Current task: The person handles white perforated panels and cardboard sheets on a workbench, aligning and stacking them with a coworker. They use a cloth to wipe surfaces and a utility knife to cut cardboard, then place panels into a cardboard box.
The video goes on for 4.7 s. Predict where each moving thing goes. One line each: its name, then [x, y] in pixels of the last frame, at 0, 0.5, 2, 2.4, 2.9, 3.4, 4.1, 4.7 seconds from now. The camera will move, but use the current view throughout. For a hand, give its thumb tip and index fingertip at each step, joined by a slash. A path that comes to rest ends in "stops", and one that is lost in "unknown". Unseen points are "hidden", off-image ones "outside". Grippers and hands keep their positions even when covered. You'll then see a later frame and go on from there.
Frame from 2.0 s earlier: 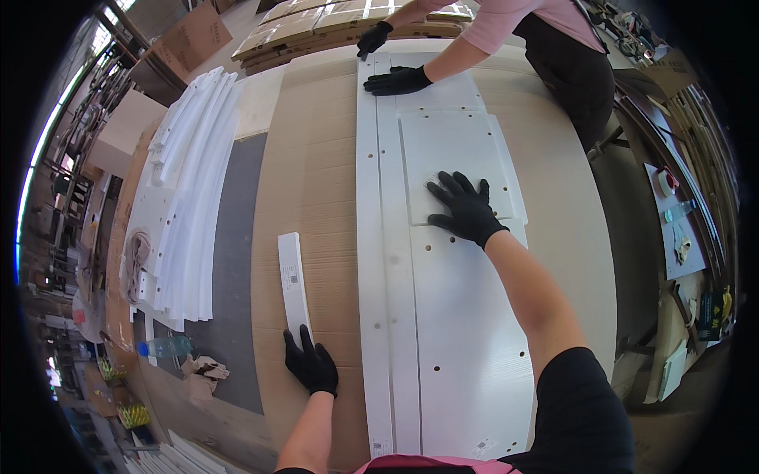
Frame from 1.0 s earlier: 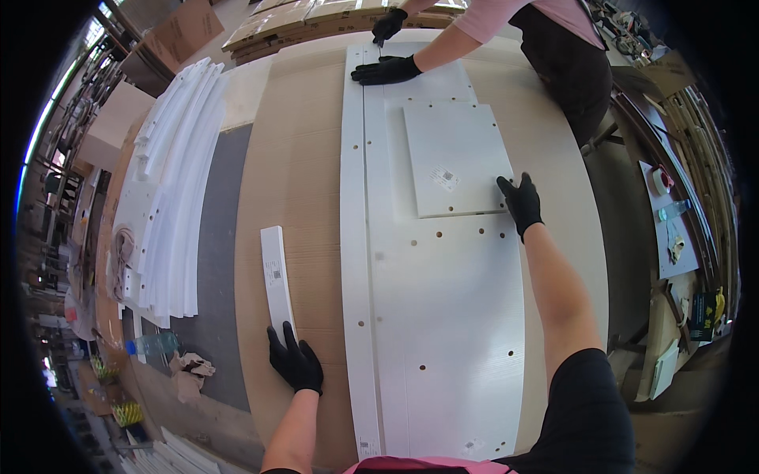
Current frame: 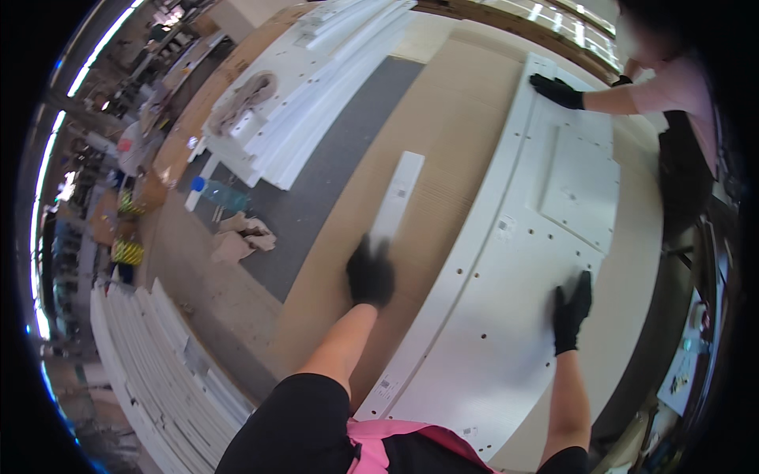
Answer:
short narrow white strip: [395, 204] [395, 214] [544, 152] [547, 155] [548, 160] stops
left hand: [385, 263]/[382, 239] [390, 257]/[379, 222] [534, 175]/[533, 154] [533, 205]/[540, 177] [525, 208]/[533, 191] [377, 272]/[382, 244] [309, 300]/[312, 277] [287, 335]/[291, 313]
right hand: [559, 289]/[585, 272] [494, 365]/[526, 350] [485, 369]/[517, 359] [484, 369]/[515, 358] [484, 367]/[515, 357] [486, 364]/[517, 354] [464, 367]/[493, 359] [452, 412]/[482, 410]

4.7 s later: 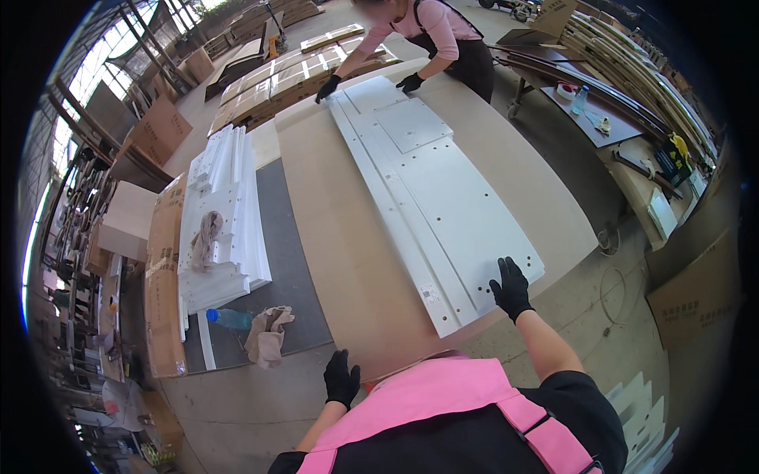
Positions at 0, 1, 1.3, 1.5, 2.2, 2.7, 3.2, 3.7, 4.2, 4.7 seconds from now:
stack of long white panels: [422, 175] [422, 175] [422, 175] [422, 175] [409, 176] [415, 181] [433, 199] [421, 187] [406, 191] [406, 191]
left hand: [357, 368]/[344, 350] [381, 279]/[367, 270] [372, 212]/[355, 213] [365, 190]/[351, 196] [370, 190]/[357, 187] [380, 267]/[384, 265] [419, 293]/[419, 289] [421, 295]/[414, 292] [403, 197]/[385, 184] [401, 180]/[385, 168]
right hand: [492, 284]/[501, 260] [510, 246]/[519, 228] [470, 151]/[474, 144] [452, 131]/[456, 128] [434, 136]/[435, 128] [504, 189]/[495, 191] [517, 225]/[507, 226] [514, 232]/[506, 227] [461, 153]/[460, 151] [433, 138]/[439, 133]

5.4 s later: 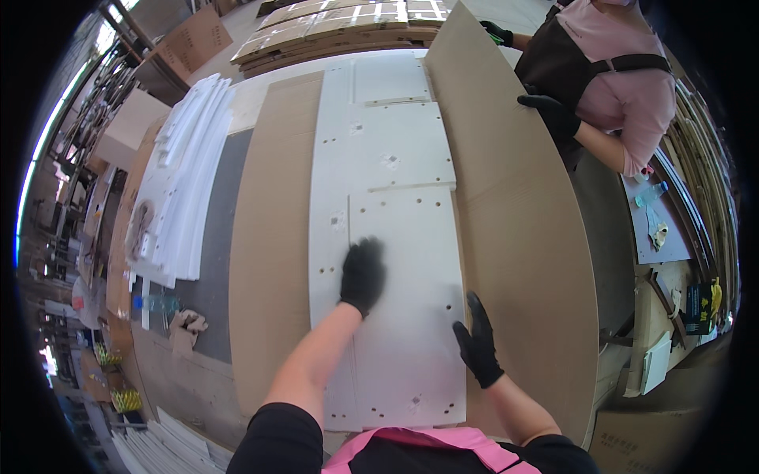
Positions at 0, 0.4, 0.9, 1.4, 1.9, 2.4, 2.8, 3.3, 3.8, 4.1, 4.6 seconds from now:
left hand: [381, 266]/[379, 242] [317, 411]/[303, 388] [280, 465]/[261, 453] [271, 444]/[255, 428] [278, 374]/[266, 351] [301, 245]/[294, 226] [295, 248]/[290, 229] stops
right hand: [458, 325]/[471, 297] [389, 389]/[405, 364] [265, 456]/[252, 435] [292, 445]/[282, 425] [280, 396]/[277, 370] [338, 294]/[344, 286] [349, 250]/[354, 231] [339, 233]/[340, 217] [342, 237]/[341, 222] [346, 255]/[341, 235] [335, 258]/[337, 233]

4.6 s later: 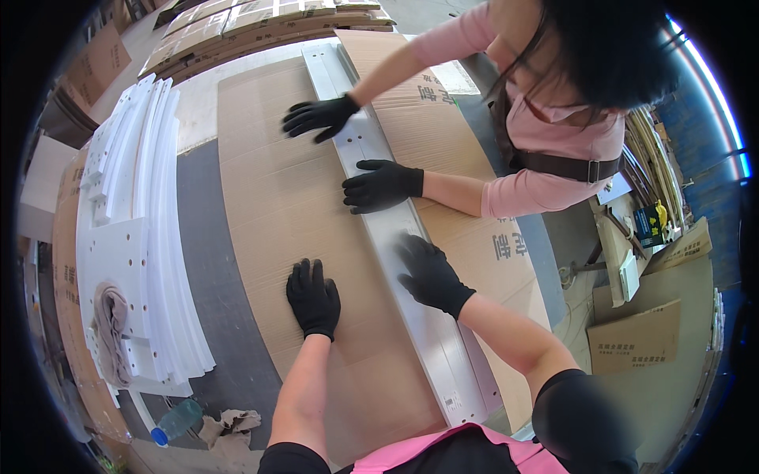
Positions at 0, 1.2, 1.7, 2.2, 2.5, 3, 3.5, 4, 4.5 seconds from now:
large brown cardboard sheet: [308, 231] [401, 380] [462, 287] [464, 244] stops
left hand: [327, 282]/[316, 262] [407, 411]/[388, 402] [497, 360]/[490, 335] [413, 420]/[407, 406] [300, 449]/[288, 442] [305, 422]/[304, 414] [299, 421]/[300, 410] [268, 423]/[268, 419] [227, 419]/[233, 417]
right hand: [405, 274]/[399, 246] [498, 371]/[502, 352] [526, 382]/[529, 368] [498, 376]/[498, 357] [506, 357]/[510, 344] [464, 374]/[465, 362] [456, 359]/[456, 356] [447, 348]/[450, 337] [479, 324]/[498, 288]

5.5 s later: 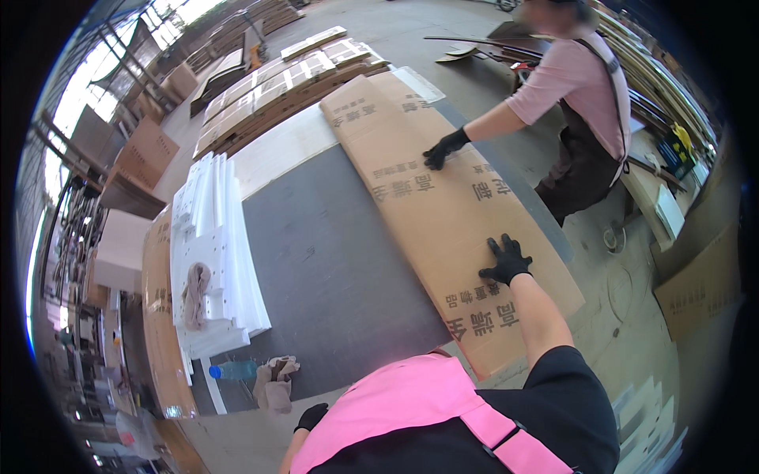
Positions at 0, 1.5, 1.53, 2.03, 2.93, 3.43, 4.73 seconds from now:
crumpled beige wiping cloth: [194, 294] [194, 294] [194, 294] [194, 294] [194, 294] [194, 294] [160, 293]
small white drilled panel: [216, 330] [216, 330] [216, 330] [216, 330] [216, 330] [216, 330] [186, 317]
left hand: [332, 416]/[331, 408] [365, 419]/[363, 418] [369, 422]/[367, 423] [379, 440]/[378, 438] [246, 414]/[238, 412] [193, 324]/[177, 309] [180, 339]/[177, 313]

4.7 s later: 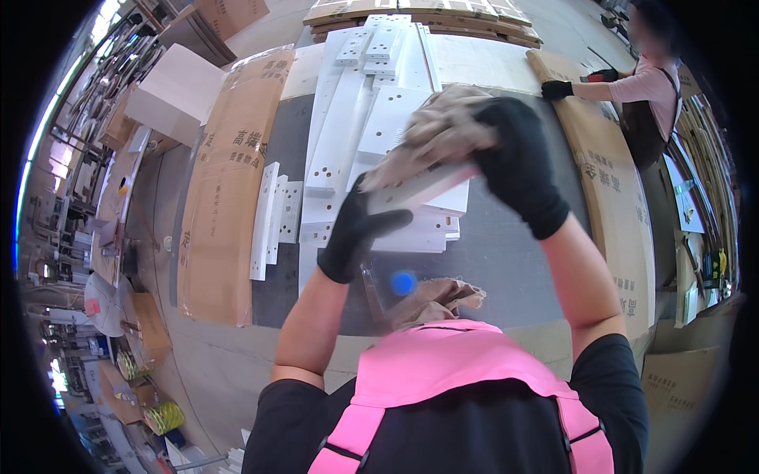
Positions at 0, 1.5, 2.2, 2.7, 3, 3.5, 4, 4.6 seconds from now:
crumpled beige wiping cloth: [436, 133] [548, 242] stops
small white drilled panel: [421, 190] [422, 185] [408, 176] stops
metal utility knife: [371, 293] [342, 300] [299, 299] [309, 198] [342, 144] [343, 157] [324, 166] [507, 202]
wide white drilled panel with label: [394, 121] [394, 121] [394, 121] [394, 121] [424, 126] [414, 128] stops
left hand: [406, 221]/[390, 174] [350, 314]/[350, 314] [314, 312]/[309, 303] [314, 203]/[326, 186] [341, 155]/[356, 147] [343, 174]/[356, 172] [321, 173]/[334, 163] [337, 223]/[339, 216]
right hand: [476, 144]/[480, 123] [499, 287]/[498, 268] [420, 201]/[422, 171] [476, 161]/[484, 155] [472, 153]/[471, 139] [464, 155]/[464, 137] [481, 151]/[476, 143] [509, 203]/[490, 203]

